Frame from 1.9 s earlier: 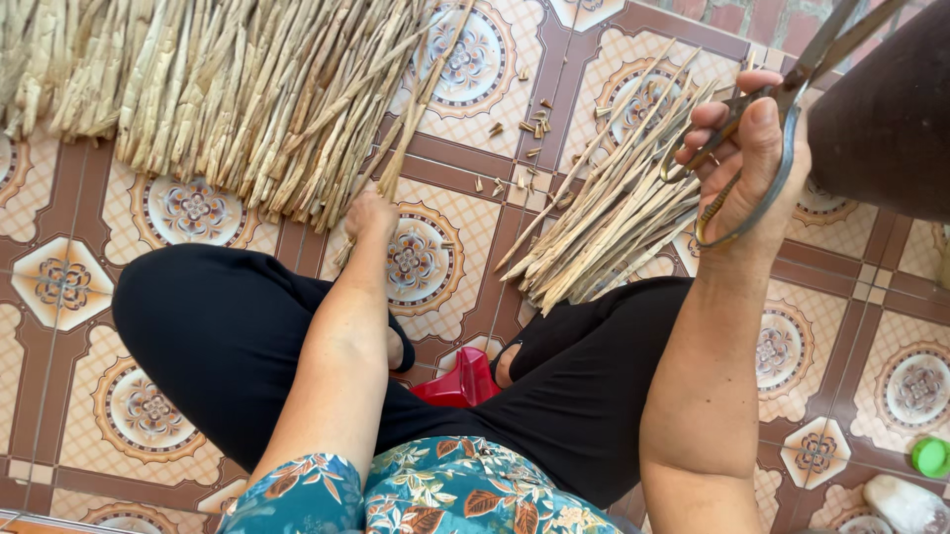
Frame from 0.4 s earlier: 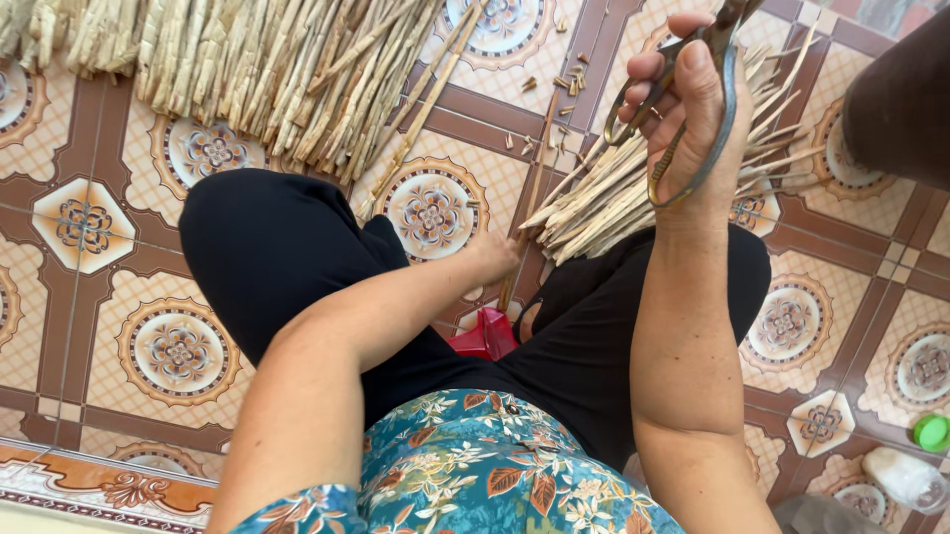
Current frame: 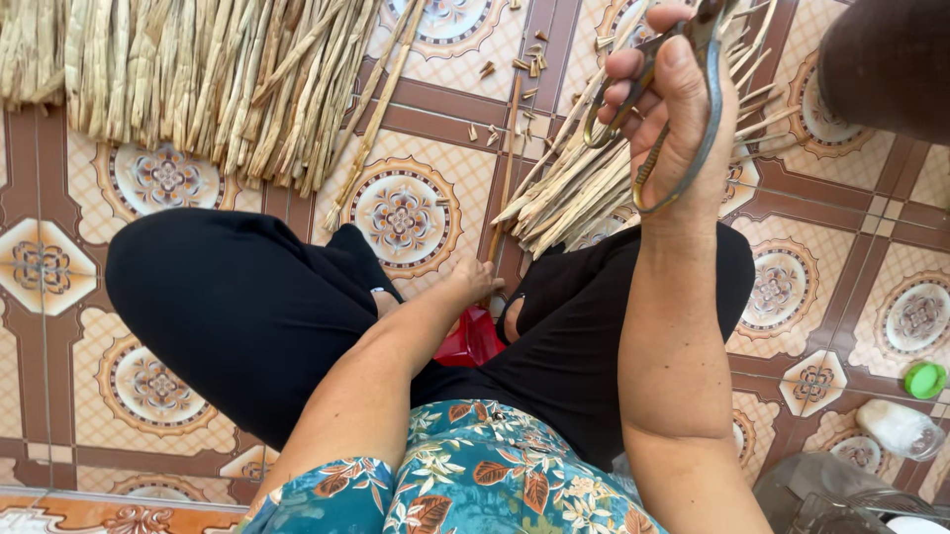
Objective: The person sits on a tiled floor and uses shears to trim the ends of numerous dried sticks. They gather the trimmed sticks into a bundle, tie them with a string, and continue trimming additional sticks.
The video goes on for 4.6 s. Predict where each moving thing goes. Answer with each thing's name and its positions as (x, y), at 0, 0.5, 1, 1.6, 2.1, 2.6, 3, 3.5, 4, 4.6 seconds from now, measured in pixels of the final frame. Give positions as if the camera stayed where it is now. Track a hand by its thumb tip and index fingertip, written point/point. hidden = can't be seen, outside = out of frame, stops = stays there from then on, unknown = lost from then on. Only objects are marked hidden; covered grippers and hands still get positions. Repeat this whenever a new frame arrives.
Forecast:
metal shears: (701, 30) (749, 11) (672, 56) (509, 129) (510, 126) (495, 131) (487, 130) (488, 135) (484, 133) (478, 128)
brownish dried stick: (506, 171) (449, 188) (445, 138) (442, 155) (443, 147) (467, 165) (451, 168) (463, 174) stops
left hand: (486, 291)/(499, 281) (507, 282)/(504, 279) (480, 119)/(478, 57) (455, 122)/(464, 88) (447, 114)/(471, 84) (458, 136)/(450, 69) (448, 128)/(449, 99) (446, 130)/(453, 117) (442, 129)/(453, 115) (437, 123)/(453, 103)
right hand: (682, 55)/(660, 34) (725, 32)/(703, 3) (617, 80)/(643, 30) (459, 192)/(495, 98) (462, 192)/(501, 97) (446, 198)/(494, 102) (443, 198)/(489, 104) (438, 200)/(482, 110) (437, 201)/(488, 109) (437, 203)/(483, 117)

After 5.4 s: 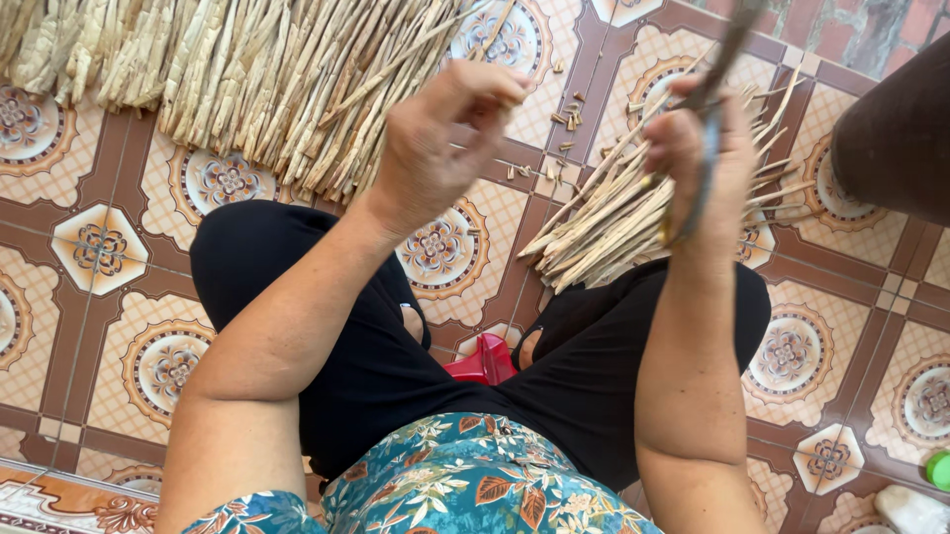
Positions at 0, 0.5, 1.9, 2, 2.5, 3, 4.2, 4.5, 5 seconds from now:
metal shears: (704, 98) (877, 96) (725, 74) (707, 82) (533, 117) (564, 145) (530, 168) (529, 171) (522, 169)
brownish dried stick: (487, 67) (639, 192) hidden hidden hidden hidden hidden hidden hidden
pale thick dried stick: (467, 46) (467, 46) (589, 68) (565, 87) (511, 122) (474, 177) (489, 203) (482, 207) (470, 211)
left hand: (510, 114)/(511, 105) (588, 276)/(605, 270) (578, 70)/(612, 38) (573, 113)/(600, 66) (527, 152)/(535, 107) (498, 143)/(504, 102) (493, 162)/(487, 154) (488, 160)/(490, 153) (483, 158)/(491, 147)
right hand: (672, 110)/(676, 91) (856, 134)/(813, 112) (678, 95)/(691, 66) (638, 118)/(672, 73) (492, 178)/(505, 115) (519, 199)/(554, 118) (491, 217)/(529, 147) (490, 218)/(529, 151) (487, 219)/(522, 158)

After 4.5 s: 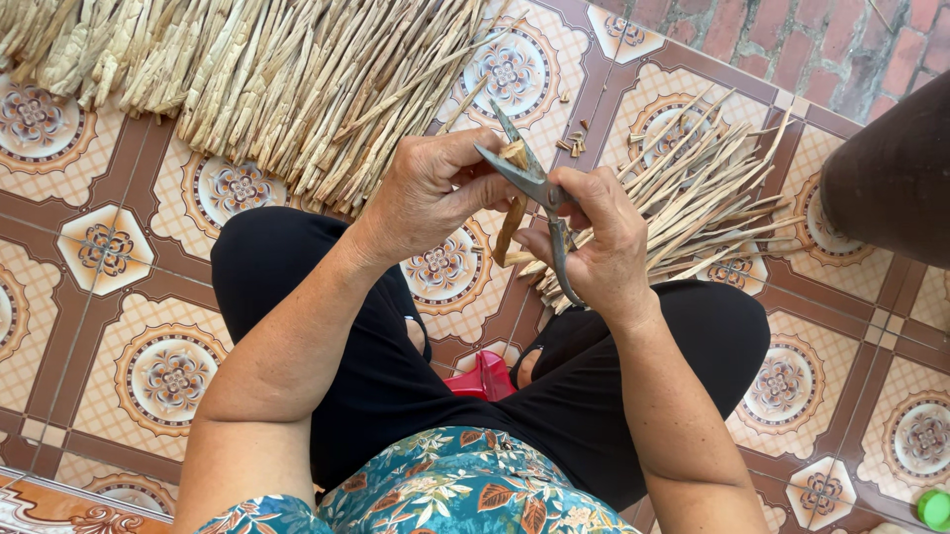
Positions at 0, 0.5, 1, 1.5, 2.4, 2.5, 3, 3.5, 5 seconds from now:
metal shears: (549, 194) (542, 193) (541, 191) (730, 149) (917, 188) (874, 160) (757, 124) (735, 111) (576, 173)
pale thick dried stick: (509, 223) (496, 225) (492, 223) (503, 143) (613, 217) hidden hidden hidden hidden
thin tan dried stick: (465, 104) (465, 104) (465, 104) (465, 104) (465, 104) (465, 104) (474, 114) (602, 38) (595, 193)
left hand: (516, 181)/(518, 176) (511, 180)/(519, 170) (511, 172)/(507, 168) (504, 144)/(504, 137) (540, 260)/(555, 259) (497, 209)/(512, 202) (408, 190)/(397, 184) (563, 59)/(574, 47) (552, 155)/(551, 150)
right hand: (510, 234)/(550, 177) (507, 235)/(543, 183) (511, 227)/(542, 182) (698, 151)/(700, 144) (903, 207)/(863, 189) (858, 184)/(821, 171) (729, 139)/(717, 141) (686, 130)/(699, 113) (530, 219)/(577, 160)

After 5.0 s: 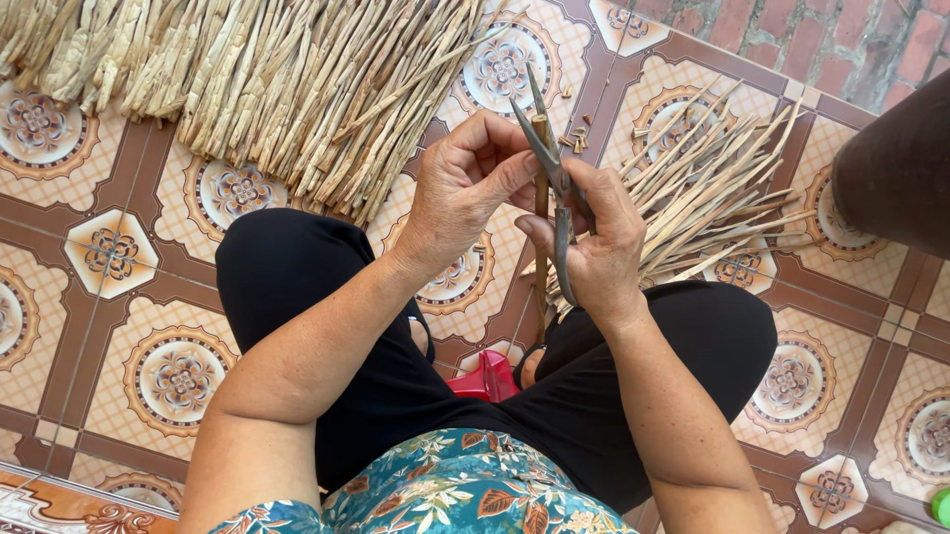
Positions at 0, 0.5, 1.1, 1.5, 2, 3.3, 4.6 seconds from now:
metal shears: (558, 175) (559, 178) (761, 124) (839, 118) (725, 116) (639, 157) (592, 167)
thin tan dried stick: (542, 208) (535, 208) (614, 145) (652, 180) hidden hidden hidden
tapered dried stick: (404, 89) (404, 89) (404, 89) (404, 89) (430, 69) (578, 146) (558, 199)
left hand: (532, 159)/(531, 153) (531, 153)/(530, 147) (578, 239)/(589, 236) (585, 273)/(604, 271) (374, 125)/(367, 106) (572, 119)/(587, 73) (561, 143)/(569, 121)
right hand: (514, 221)/(558, 162) (521, 222)/(553, 170) (744, 145)/(718, 123) (820, 153)/(788, 134) (710, 137)/(693, 121) (587, 196)/(621, 135) (544, 217)/(587, 151)

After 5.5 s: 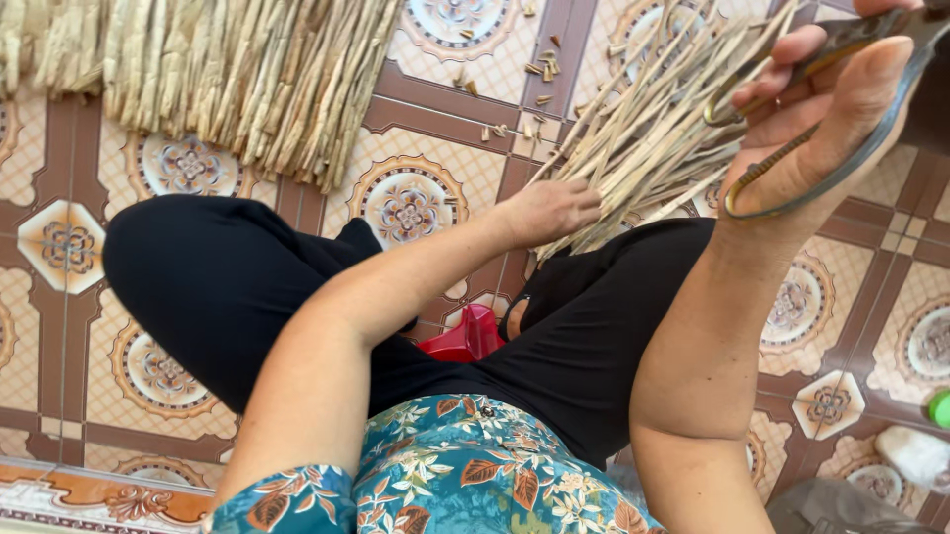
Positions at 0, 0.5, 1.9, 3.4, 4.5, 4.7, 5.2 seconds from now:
metal shears: (908, 27) (843, 12) (591, 34) (483, 111) outside outside outside
slender pale dried stick: hidden hidden (415, 43) (444, 139) (623, 51) (614, 107) hidden
left hand: (578, 223)/(592, 217) (384, 118)/(382, 109) (427, 62)/(426, 6) (431, 100)/(415, 82) (564, 198)/(573, 194) (550, 211)/(560, 208) (365, 131)/(340, 129)
right hand: (874, 86)/(837, 35) (822, 65)/(782, 37) (535, 82)/(555, 22) (433, 181)/(473, 86) (838, 45)/outside (837, 33)/(800, 2) (691, 18)/(675, 6)

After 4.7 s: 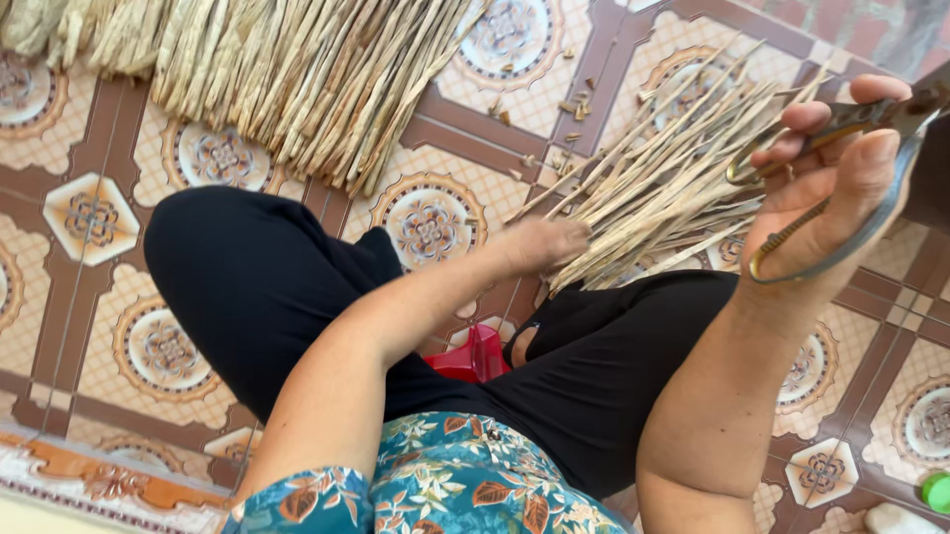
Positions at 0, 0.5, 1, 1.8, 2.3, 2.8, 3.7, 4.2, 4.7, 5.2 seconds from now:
metal shears: (911, 110) (770, 81) (733, 60) (632, 159) (592, 157) (580, 161) (573, 165) (660, 117) outside outside
golden dried stick: hidden (418, 82) (490, 56) (542, 180) (540, 165) (546, 160) (548, 189) (535, 140) (707, 204) hidden
left hand: (568, 249)/(579, 247) (399, 142)/(375, 136) (482, 79)/(477, 60) (553, 176)/(567, 142) (549, 176)/(550, 139) (548, 164)/(549, 139) (549, 160)/(551, 148) (547, 156)/(544, 131) (607, 265)/(625, 261) (429, 139)/(430, 123)
right hand: (878, 154)/(846, 114) (742, 113)/(726, 92) (704, 91)/(698, 67) (551, 223)/(612, 136) (523, 205)/(600, 128) (512, 208)/(581, 131) (507, 227)/(575, 138) (629, 146)/(630, 106) outside (947, 156)/(902, 126)

